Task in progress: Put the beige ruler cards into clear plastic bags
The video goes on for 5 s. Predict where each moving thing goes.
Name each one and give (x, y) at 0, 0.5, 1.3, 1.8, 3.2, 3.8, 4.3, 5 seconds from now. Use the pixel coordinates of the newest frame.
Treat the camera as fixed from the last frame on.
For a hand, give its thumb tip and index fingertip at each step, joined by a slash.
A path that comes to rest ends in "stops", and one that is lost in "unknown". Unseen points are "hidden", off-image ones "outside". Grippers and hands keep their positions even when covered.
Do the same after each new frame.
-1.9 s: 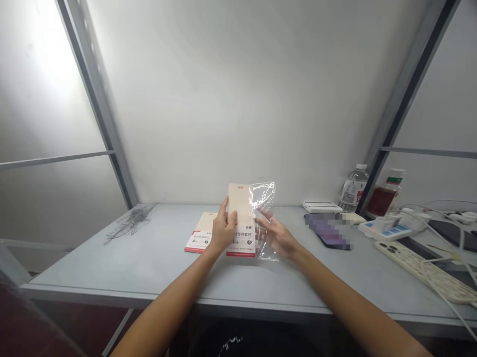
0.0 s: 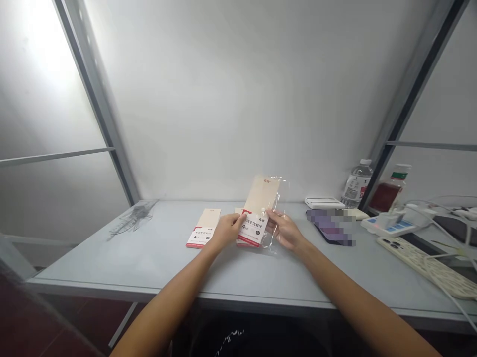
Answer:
beige ruler card: (258, 210) (258, 210) (263, 218) (262, 221) (259, 217) (256, 223) (253, 227) (257, 240)
clear plastic bag: (265, 213) (266, 214) (267, 219) (265, 222) (259, 218) (256, 223) (254, 227) (258, 241)
left hand: (247, 216)/(239, 231) (247, 216)/(240, 230) (251, 223)/(242, 234) (251, 218)/(255, 226) (237, 204)/(251, 220) (249, 215)/(250, 226) (249, 219)/(247, 226) (233, 216)/(228, 221)
right hand: (266, 210)/(264, 211) (267, 210)/(262, 211) (265, 212)/(260, 213) (263, 214)/(258, 216) (261, 221)/(255, 219) (257, 227)/(252, 225) (255, 232)/(251, 231) (268, 221)/(269, 222)

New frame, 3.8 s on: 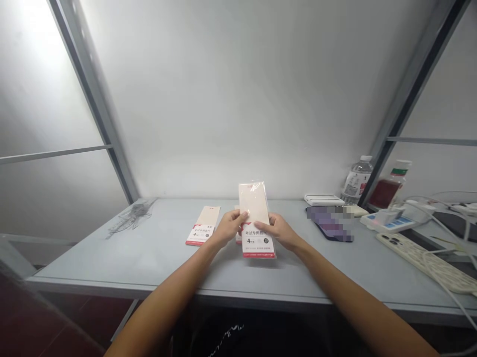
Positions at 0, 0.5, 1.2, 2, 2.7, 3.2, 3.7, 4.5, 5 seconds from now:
beige ruler card: (256, 220) (253, 224) (256, 238) stops
clear plastic bag: (256, 220) (254, 224) (257, 238) stops
beige ruler card: (203, 225) (203, 225) (203, 225) (208, 221) (248, 229) (245, 219) (244, 217) (239, 213) (244, 214)
clear plastic bag: hidden hidden hidden hidden (274, 212) (269, 213) (270, 207) (256, 216) (254, 217)
left hand: (249, 212)/(249, 223) (249, 216)/(246, 224) (233, 214)/(227, 218) (211, 223)/(201, 220) (248, 219)/(250, 212) (241, 211)/(243, 209) (240, 209)/(243, 208) (233, 205)/(233, 199) (236, 206)/(236, 198)
right hand: (257, 224)/(251, 222) (255, 229)/(251, 228) (268, 218)/(268, 219) unknown

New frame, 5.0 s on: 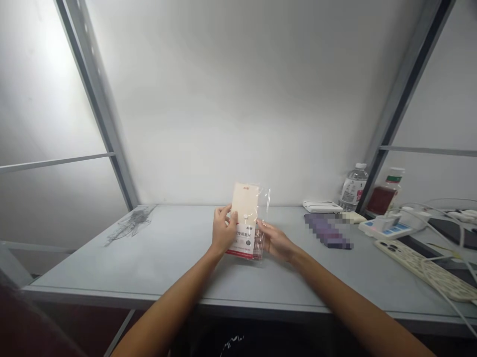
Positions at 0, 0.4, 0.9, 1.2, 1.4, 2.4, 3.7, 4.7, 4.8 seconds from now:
beige ruler card: (243, 221) (251, 223) (254, 232) (255, 227) (261, 224) (245, 226) (253, 224) (257, 239) (259, 239)
clear plastic bag: (253, 224) (254, 224) (253, 231) (255, 226) (261, 223) (246, 226) (253, 224) (258, 239) (260, 239)
left hand: (236, 213)/(236, 205) (244, 219)/(243, 212) (247, 231)/(239, 230) (242, 215)/(244, 222) (243, 214)/(250, 222) (238, 215)/(235, 222) (244, 220)/(243, 223) (248, 236)/(246, 242) (247, 237)/(246, 242)
right hand: (257, 222)/(248, 219) (258, 221)/(250, 226) (253, 229)/(245, 231) (255, 227)/(249, 230) (260, 223)/(255, 226) (257, 229)/(256, 231) (257, 227)/(254, 232) (257, 237)/(256, 244) (256, 238)/(255, 244)

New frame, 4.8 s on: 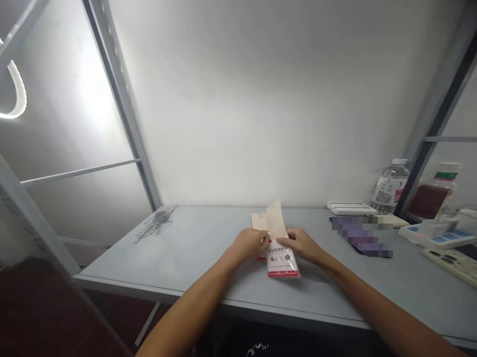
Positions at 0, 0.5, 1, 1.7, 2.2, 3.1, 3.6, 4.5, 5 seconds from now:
beige ruler card: (279, 241) (277, 239) (275, 239) (280, 238) (281, 238) (278, 223) (275, 223) (266, 221) (267, 220)
clear plastic bag: (280, 241) (277, 239) (275, 239) (280, 238) (281, 238) (278, 221) stops
left hand: (267, 238)/(265, 243) (264, 233)/(264, 243) (262, 234)/(263, 246) (268, 231)/(266, 243) (269, 233)/(267, 243) (261, 221)/(259, 213) (263, 219)/(266, 224) (254, 215)/(255, 222) (256, 215)/(256, 222)
right hand: (276, 239)/(275, 246) (276, 239)/(276, 247) (275, 240)/(277, 248) (280, 239)/(281, 243) (280, 240)/(282, 246) (280, 225)/(277, 231) (278, 225)/(274, 228) (278, 221)/(280, 231) (280, 219)/(277, 228)

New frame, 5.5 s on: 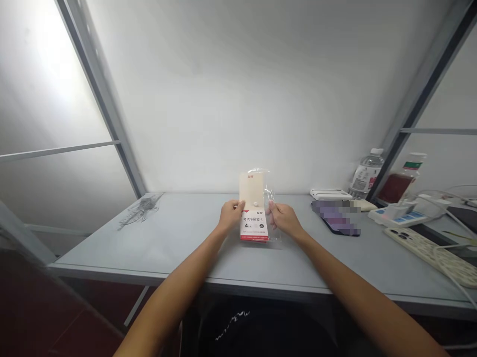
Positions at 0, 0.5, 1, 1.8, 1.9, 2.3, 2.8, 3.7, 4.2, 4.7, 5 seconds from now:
beige ruler card: (250, 214) (250, 214) (250, 214) (265, 212) (266, 215) (264, 219) (263, 220) (252, 221) (263, 207) (264, 208) (259, 205)
clear plastic bag: (250, 214) (250, 214) (250, 214) (266, 212) (266, 215) (265, 219) (263, 220) (252, 221) (262, 207) stops
beige ruler card: (253, 206) (232, 207) (218, 216) (214, 217) stops
clear plastic bag: (264, 207) (282, 207) (294, 218) stops
left hand: (246, 201)/(243, 212) (227, 202)/(225, 209) (231, 212)/(225, 208) (254, 215)/(256, 213) (255, 216)/(256, 214) (251, 221)/(252, 224) (250, 220)/(250, 223) (244, 213)/(244, 223) (247, 205)/(245, 198) (252, 206)/(255, 211) (249, 203)/(250, 210)
right hand: (269, 202)/(267, 216) (289, 197)/(286, 209) (297, 213)/(302, 211) (262, 217)/(261, 223) (264, 220)/(261, 224) (266, 226)/(264, 230) (264, 227)/(265, 232) (258, 225)/(257, 234) (266, 209)/(261, 209) (267, 209)/(263, 206) (268, 206)/(268, 208)

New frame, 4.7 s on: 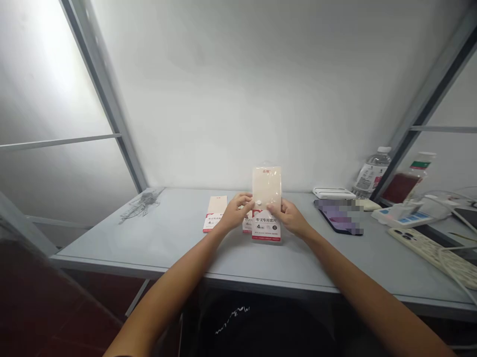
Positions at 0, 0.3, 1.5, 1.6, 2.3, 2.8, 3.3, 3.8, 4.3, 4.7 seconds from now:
beige ruler card: (266, 204) (262, 201) (261, 200) (261, 200) (221, 209) (216, 211) stops
clear plastic bag: (267, 204) (267, 202) (267, 201) (267, 200) (298, 215) (297, 218) (297, 218) hidden hidden hidden
beige ruler card in clear sleeve: (247, 218) (247, 218) (247, 218) (247, 218) (247, 218) (247, 218) (247, 218) (253, 212) (259, 199) (267, 203)
left hand: (254, 202)/(256, 208) (250, 200)/(251, 206) (255, 203)/(251, 214) (254, 201)/(249, 213) (216, 209)/(214, 210) (247, 212)/(237, 210) (245, 216)/(241, 217) (246, 221)/(245, 222) (244, 204)/(247, 203) (259, 217)/(259, 208)
right hand: (269, 206)/(265, 203) (270, 203)/(270, 205) (275, 198)/(275, 209) (275, 197)/(275, 208) (295, 210)/(302, 215) (300, 211)/(306, 211) (274, 204)/(275, 212) (269, 209)/(269, 217) (271, 204)/(275, 217) (266, 212)/(266, 216)

